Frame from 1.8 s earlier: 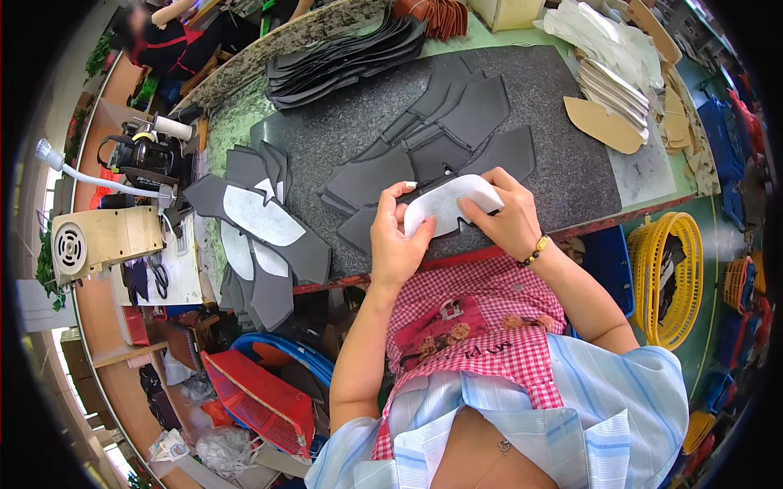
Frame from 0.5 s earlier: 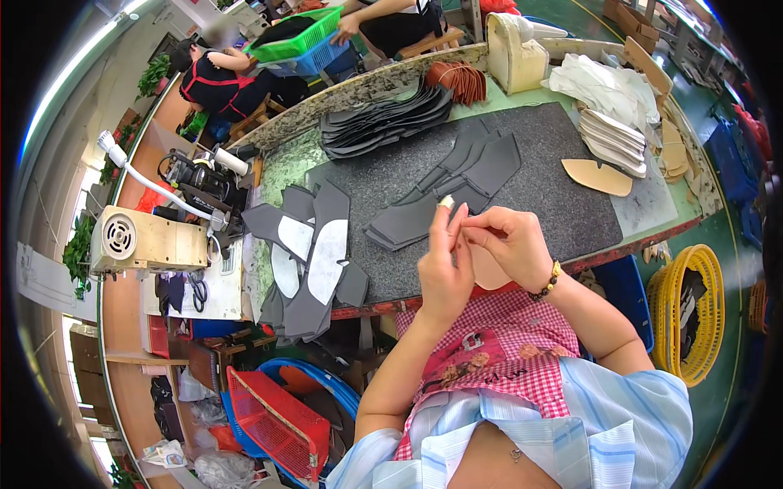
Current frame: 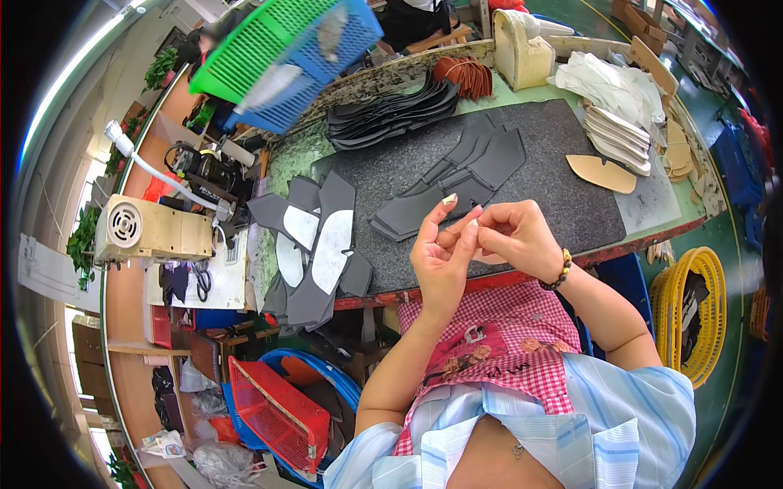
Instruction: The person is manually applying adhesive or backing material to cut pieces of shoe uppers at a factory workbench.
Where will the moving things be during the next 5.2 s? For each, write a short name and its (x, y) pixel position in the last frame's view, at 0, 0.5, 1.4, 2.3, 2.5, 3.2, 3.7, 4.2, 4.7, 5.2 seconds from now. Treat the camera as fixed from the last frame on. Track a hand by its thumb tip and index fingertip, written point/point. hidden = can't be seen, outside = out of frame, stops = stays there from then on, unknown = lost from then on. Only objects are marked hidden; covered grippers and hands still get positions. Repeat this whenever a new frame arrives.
white adhesive patch: (486, 248) (448, 232) (516, 220) (470, 229) (474, 233) (452, 240) (477, 240) (474, 245) (474, 229) (319, 252)
dark gray shoe upper: (450, 196) (450, 196) (453, 235) (452, 243) (450, 240) (449, 241) (458, 236) (464, 241) (469, 232) (317, 256)
tan backing paper: (488, 252) (499, 280) hidden hidden hidden hidden hidden hidden hidden hidden
left hand: (469, 225)/(454, 196) (429, 192)/(426, 180) (462, 273)/(418, 214) (467, 254)/(464, 224) (491, 235)/(477, 205) (481, 219)/(459, 196) (477, 215)/(463, 199) (477, 210)/(470, 199) (464, 243)/(453, 204) (308, 262)/(282, 250)
right hand: (478, 232)/(480, 239) (527, 309)/(523, 313) (544, 192)/(535, 195) (494, 227)/(510, 221) (504, 215)/(495, 217) (485, 212)/(484, 210) (486, 222)/(488, 222) (484, 228)/(487, 228) (577, 214)/(582, 205) (584, 187)/(583, 180)

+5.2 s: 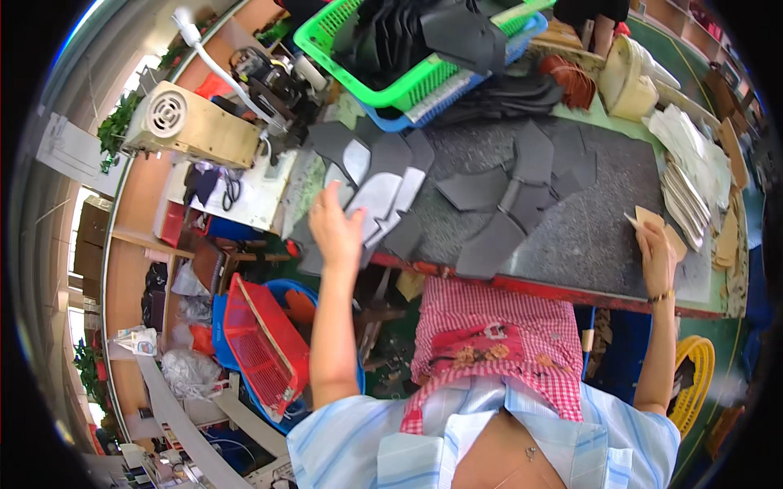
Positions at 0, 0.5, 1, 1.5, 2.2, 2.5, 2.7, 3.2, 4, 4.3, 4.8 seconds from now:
white adhesive patch: (373, 198) (377, 213) stops
white adhesive patch: (648, 224) (535, 258) (547, 269) (533, 240) (638, 234) (560, 219) (549, 211) (521, 198) (511, 204) (403, 215) (373, 196)
dark gray shoe upper: (514, 189) (514, 189) (514, 189) (514, 189) (523, 202) (515, 200) (515, 200) (516, 202) (510, 198) (403, 209) (370, 198)
tan backing paper: (650, 224) (537, 264) (548, 274) (571, 251) (643, 192) (573, 234) (569, 170) (556, 144) (615, 158) (607, 196) (607, 196)
left hand: (357, 204)/(335, 183) (521, 226)/(499, 188) (534, 232)/(517, 195) (520, 214)/(510, 196) (500, 255)/(516, 222) (543, 247)/(526, 205) (545, 240)/(530, 188) (512, 215)/(491, 188) (498, 223)/(479, 173) (384, 219)/(358, 190) (353, 191)/(312, 174)
right hand: (642, 234)/(643, 227) (528, 227)/(531, 216) (547, 237)/(540, 238) (548, 280)/(551, 278) (652, 237)/(650, 218) (554, 247)/(569, 216) (600, 229)/(553, 199) (535, 186)/(544, 163) (624, 169)/(628, 152) (457, 280)/(450, 229) (457, 240)/(449, 201)

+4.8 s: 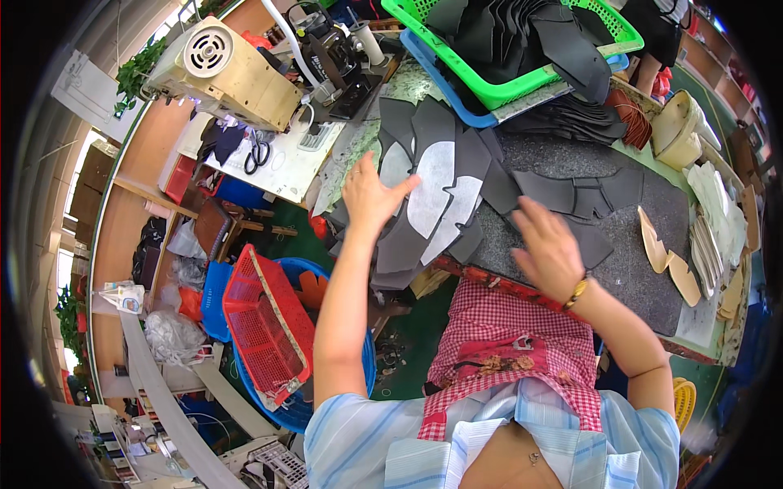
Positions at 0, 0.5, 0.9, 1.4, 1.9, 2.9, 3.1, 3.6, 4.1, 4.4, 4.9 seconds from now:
white adhesive patch: (431, 187) (402, 179) (407, 202) (205, 315) hidden hidden hidden hidden hidden hidden hidden
white adhesive patch: hidden hidden hidden hidden hidden (678, 274) (671, 280) (653, 286) (658, 308) (651, 285) (645, 282)
dark gray shoe upper: (426, 188) (395, 188) (401, 208) (207, 324) hidden hidden hidden hidden hidden hidden hidden
stack of gray uppers with white patches: (418, 189) (401, 194) (403, 208) (197, 324) hidden hidden hidden hidden hidden hidden hidden
left hand: (410, 177)/(367, 150) (402, 169)/(398, 182) (412, 193)/(400, 174) (199, 310)/(188, 288) (274, 294)/(254, 297) (543, 256)/(567, 249) (606, 288)/(610, 251) (606, 262)/(616, 242) (609, 271)/(613, 252) (609, 261)/(608, 240) (611, 360)/(625, 345)
right hand: (518, 252)/(520, 212) (415, 224)/(437, 180) (430, 241)/(436, 170) (242, 356)/(211, 270) (539, 199)/(543, 165) (662, 275)/(658, 283) (644, 274)/(646, 267) (614, 263)/(610, 256) (621, 276)/(613, 279) (613, 283)/(611, 282) (632, 328)/(607, 311)

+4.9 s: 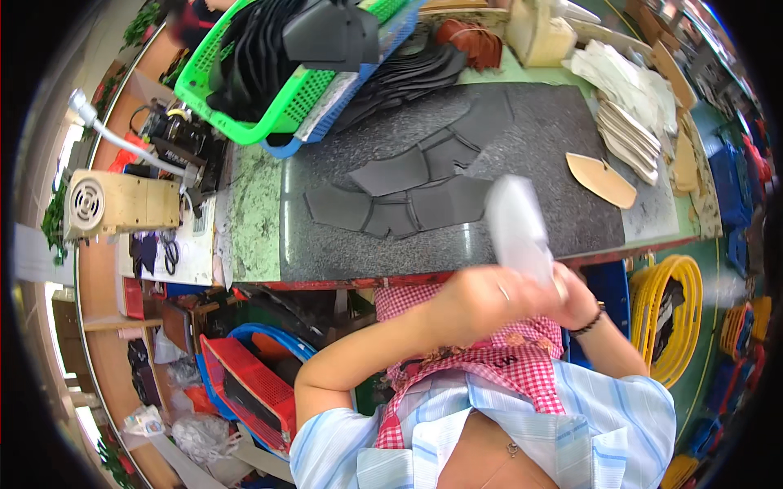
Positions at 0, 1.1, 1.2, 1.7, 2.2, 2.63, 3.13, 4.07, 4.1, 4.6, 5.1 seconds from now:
white adhesive patch: (519, 230) (382, 211) (384, 211) (390, 202) (397, 203) (385, 193) stops
white adhesive patch: hidden hidden hidden hidden hidden (597, 179) (551, 183) (489, 214) (489, 215) (486, 233) (490, 234)
dark gray shoe upper: (398, 209) (397, 211) (398, 212) (394, 202) (394, 198) (320, 202) stops
dark gray shoe upper: (438, 154) (438, 154) (438, 154) (438, 154) (438, 154) (445, 127) (415, 207) stops
left hand: (527, 321)/(537, 301) (369, 215)/(346, 186) (373, 215)/(350, 186) (376, 215)/(362, 179) (369, 181)/(334, 178) (385, 159)/(405, 134) (502, 223)/(492, 185) (472, 199)/(453, 156) (471, 201)/(451, 157) (469, 211)/(454, 175) (481, 237)/(492, 224)
right hand: (552, 269)/(520, 259) (420, 209)/(433, 208) (422, 211)/(434, 209) (408, 239)/(419, 176) (376, 281)/(367, 220) (560, 184)/(568, 166) (536, 170)/(540, 177) (482, 195)/(477, 187) (483, 195)/(477, 190) (481, 226)/(480, 228) (534, 322)/(506, 310)

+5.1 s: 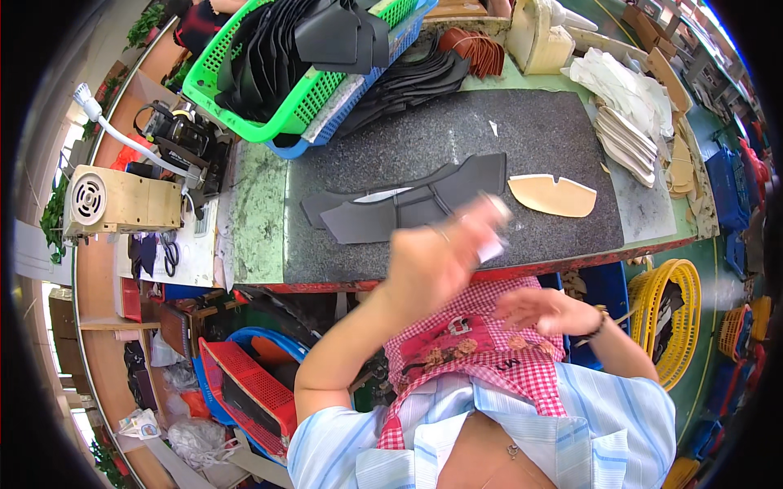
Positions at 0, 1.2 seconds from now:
white adhesive patch: (489, 235) (426, 209)
left hand: (480, 237)/(491, 224) (405, 218)/(393, 195)
right hand: (534, 321)/(506, 312) (454, 213)/(467, 200)

